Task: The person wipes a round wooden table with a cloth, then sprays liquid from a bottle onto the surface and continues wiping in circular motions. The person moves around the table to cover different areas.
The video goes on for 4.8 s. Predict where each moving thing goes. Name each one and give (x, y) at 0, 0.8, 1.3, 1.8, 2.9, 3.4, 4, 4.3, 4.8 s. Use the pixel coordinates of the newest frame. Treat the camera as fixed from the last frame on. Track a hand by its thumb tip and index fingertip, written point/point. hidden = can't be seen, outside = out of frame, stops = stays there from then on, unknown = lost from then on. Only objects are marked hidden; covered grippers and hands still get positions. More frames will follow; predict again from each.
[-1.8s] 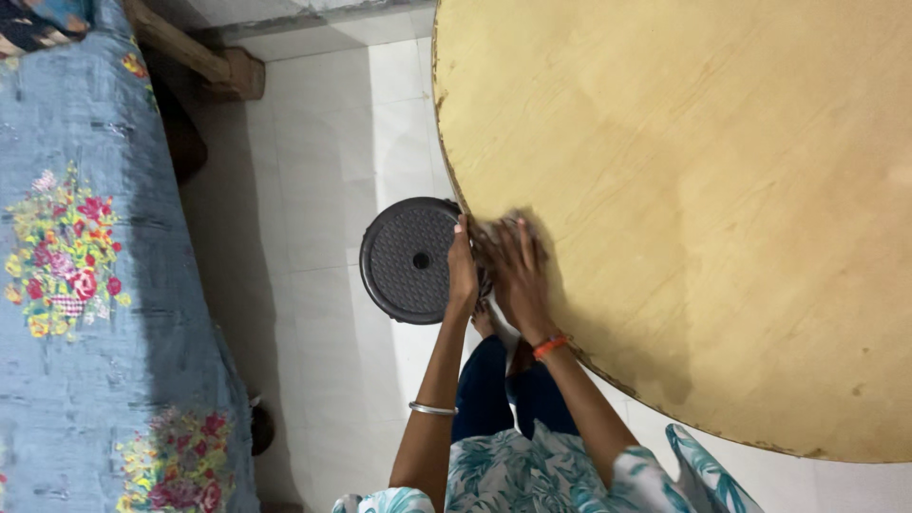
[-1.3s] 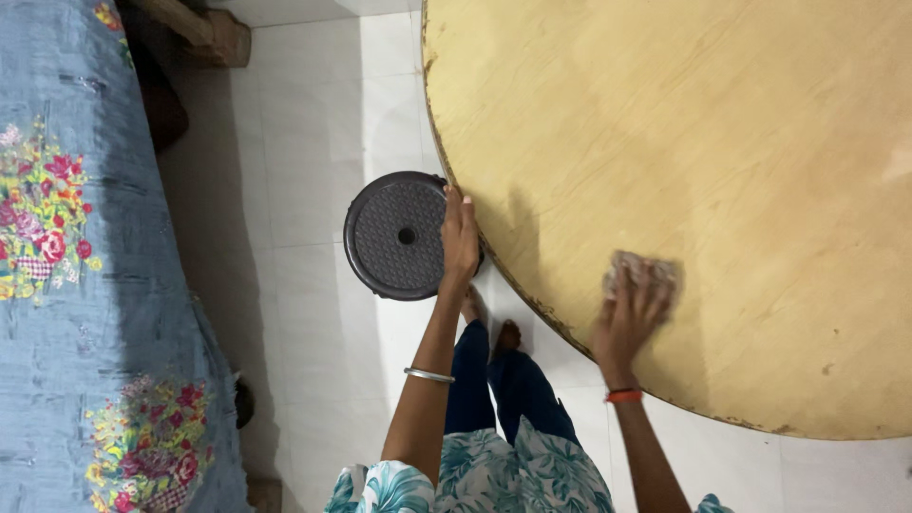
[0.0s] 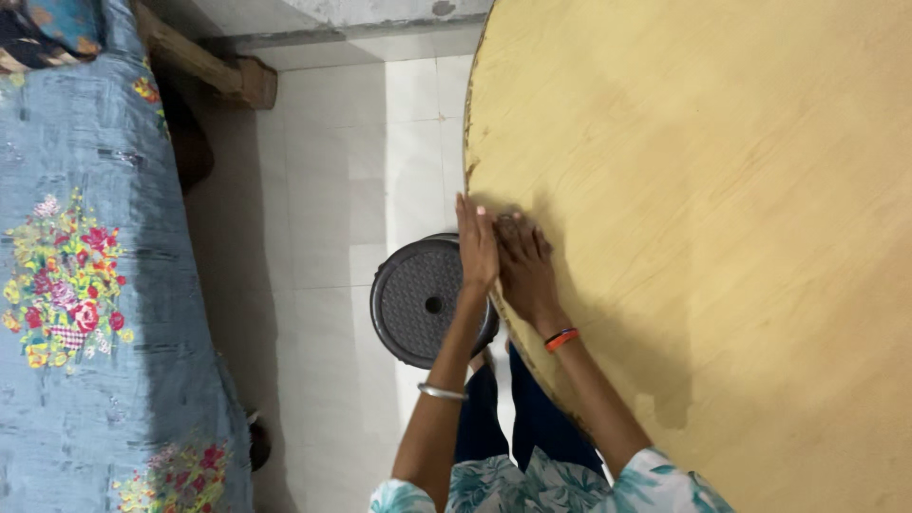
small grey wiping cloth: (516, 232) (489, 175) (689, 63) (491, 132) (495, 31) (713, 77) (507, 201) (518, 201) (456, 198)
left hand: (481, 207)/(463, 191) (441, 170)/(449, 157) (454, 118)/(452, 114) (417, 114)/(449, 98) (470, 35)/(462, 36) (465, 167)/(463, 161) (448, 218)/(457, 204) (449, 223)/(451, 206) (390, 215)/(378, 188)
right hand: (495, 261)/(495, 223) (483, 196)/(476, 163) (660, 86)/(661, 60) (485, 165)/(477, 149) (486, 67)/(475, 45) (678, 104)/(687, 73) (486, 232)/(487, 198) (493, 228)/(499, 190) (442, 221)/(436, 190)

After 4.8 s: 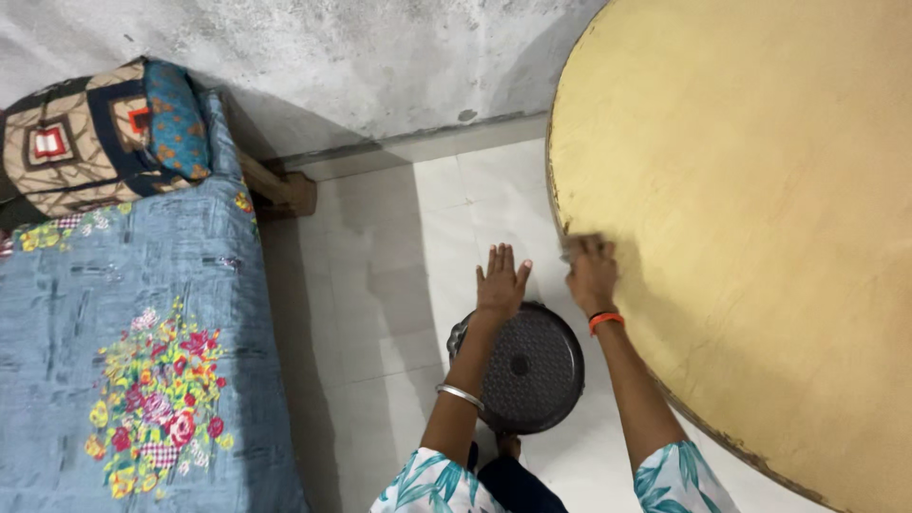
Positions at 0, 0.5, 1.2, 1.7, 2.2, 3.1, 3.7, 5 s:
small grey wiping cloth: (586, 248) (541, 172) (574, 145) (607, 137) (605, 108) (625, 152) (647, 89) (608, 83)
left hand: (530, 266)/(507, 247) (515, 196)/(495, 170) (546, 165)/(534, 142) (575, 144)/(566, 126) (583, 128)/(582, 110) (581, 111)/(590, 85) (583, 111)/(590, 86) (575, 91)/(569, 74)
right hand: (574, 267)/(567, 243) (539, 177)/(542, 158) (574, 152)/(579, 129) (586, 148)/(595, 126) (578, 116)/(593, 95) (606, 160)/(622, 143) (620, 97)/(642, 80) (593, 98)/(600, 75)

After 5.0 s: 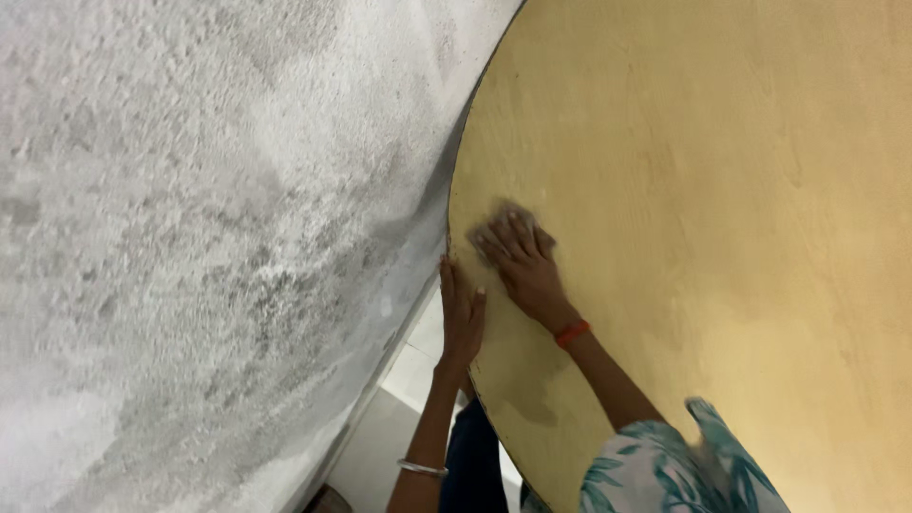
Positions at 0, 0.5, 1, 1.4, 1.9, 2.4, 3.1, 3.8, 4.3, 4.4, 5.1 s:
small grey wiping cloth: (507, 232) (687, 279) (541, 287) (745, 282) (599, 270) outside outside (846, 4) outside outside (847, 82)
left hand: (479, 286)/(450, 257) (466, 326)/(451, 298) (504, 329)/(476, 302) (546, 334)/(503, 298) (571, 311)/(544, 274) (673, 238)/(666, 197) (749, 87)/(757, 40) (759, 84)/(776, 54) (784, 92)/(785, 44) (785, 100)/(783, 53) (645, 151)/(653, 110)
right hand: (507, 264)/(488, 235) (647, 290)/(664, 258) (538, 317)/(530, 300) (700, 289)/(727, 260) (596, 302)/(589, 270) (882, 242)/(906, 211) (904, 106)/(895, 85) (822, 40)/(827, 8) outside outside (821, 116)/(821, 77)

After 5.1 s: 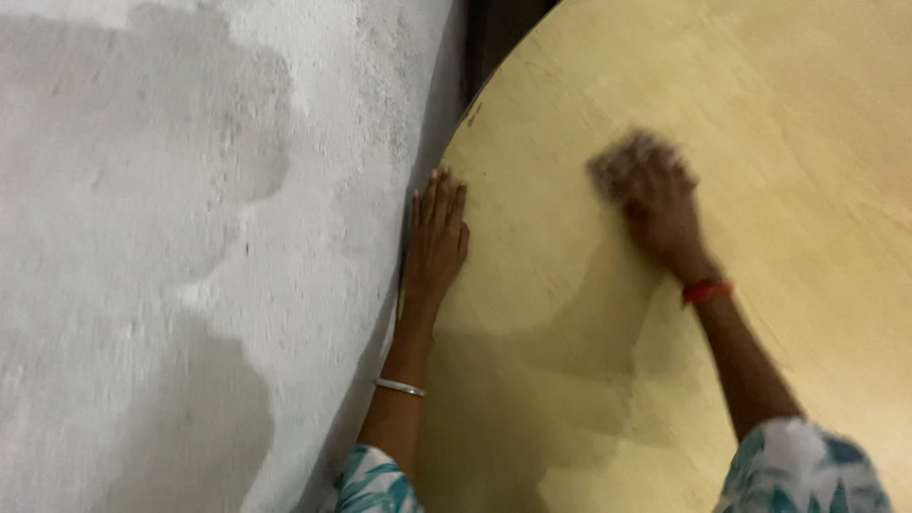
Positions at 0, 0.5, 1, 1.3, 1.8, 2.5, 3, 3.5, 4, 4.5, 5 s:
small grey wiping cloth: (634, 164) (550, 157) (599, 111) (738, 73) (546, 124) (719, 157) (833, 201) (718, 155) outside (793, 284) (696, 276)
left hand: (460, 227)/(460, 187) (468, 244)/(457, 204) (554, 159)/(541, 122) (554, 170)/(547, 129) (538, 128)/(528, 87) (586, 133)/(573, 82) (657, 189)/(668, 145) (657, 198)/(680, 146) (677, 196)/(696, 150) (627, 272)/(646, 220) (619, 284)/(633, 229)
right hand: (620, 196)/(610, 158) (534, 186)/(538, 145) (590, 139)/(577, 116) (698, 83)/(710, 56) (530, 165)/(527, 125) (682, 185)/(708, 148) (803, 218)/(816, 185) (680, 186)/(697, 154) (866, 304)/(910, 281) (753, 305)/(781, 276) (658, 293)/(686, 267)

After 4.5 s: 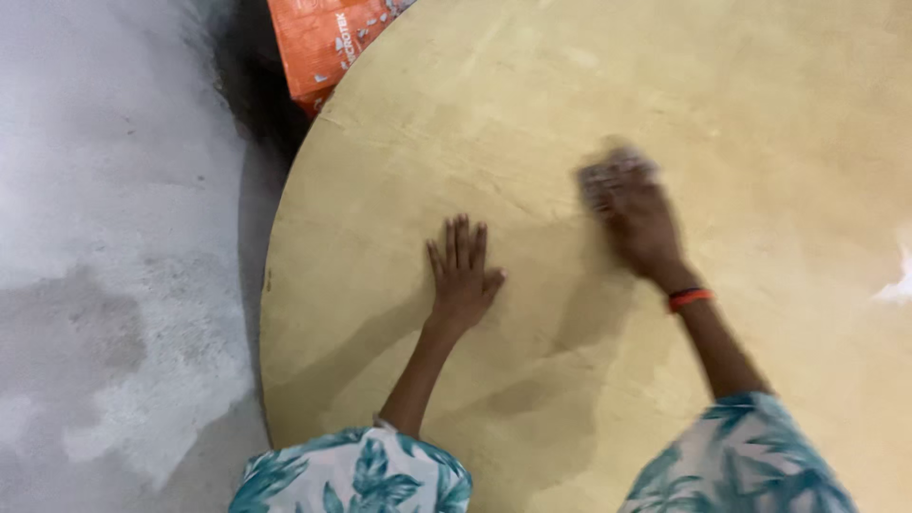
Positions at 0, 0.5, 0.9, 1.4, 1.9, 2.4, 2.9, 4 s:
small grey wiping cloth: (616, 177) (548, 229) (624, 280) (472, 411) (555, 387) outside (294, 470) outside
left hand: (501, 269)/(476, 221) (505, 281)/(475, 234) (468, 408)/(433, 363) (439, 455)/(410, 413) outside outside outside outside
right hand: (606, 214)/(602, 178) (537, 264)/(536, 229) (612, 313)/(602, 279) (487, 451)/(464, 419) (529, 421)/(533, 381) outside (313, 502)/(285, 488) outside

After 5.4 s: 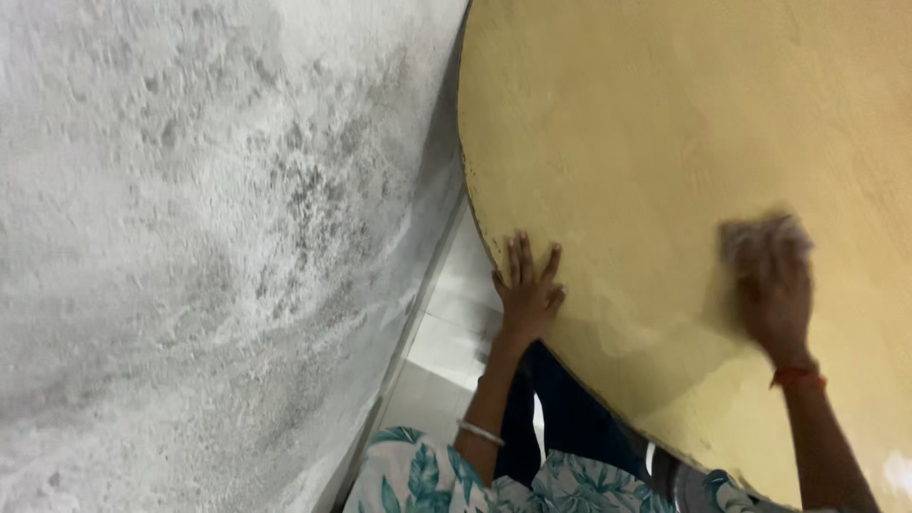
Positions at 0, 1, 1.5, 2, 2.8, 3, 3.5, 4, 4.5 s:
small grey wiping cloth: (764, 241) (836, 221) (741, 220) outside (786, 183) (862, 152) outside outside outside
left hand: (568, 292)/(555, 245) (624, 277)/(627, 239) (660, 278)/(653, 228) (668, 273)/(660, 224) (674, 259)/(664, 208) (724, 240)/(708, 192) (885, 198)/(889, 146) (901, 179)/(898, 126) (904, 176)/(900, 122)
right hand: (739, 271)/(727, 240) (805, 244)/(825, 209) (717, 252)/(731, 215) (879, 265)/(900, 231) (755, 225)/(766, 187) (841, 198)/(841, 171) outside outside outside

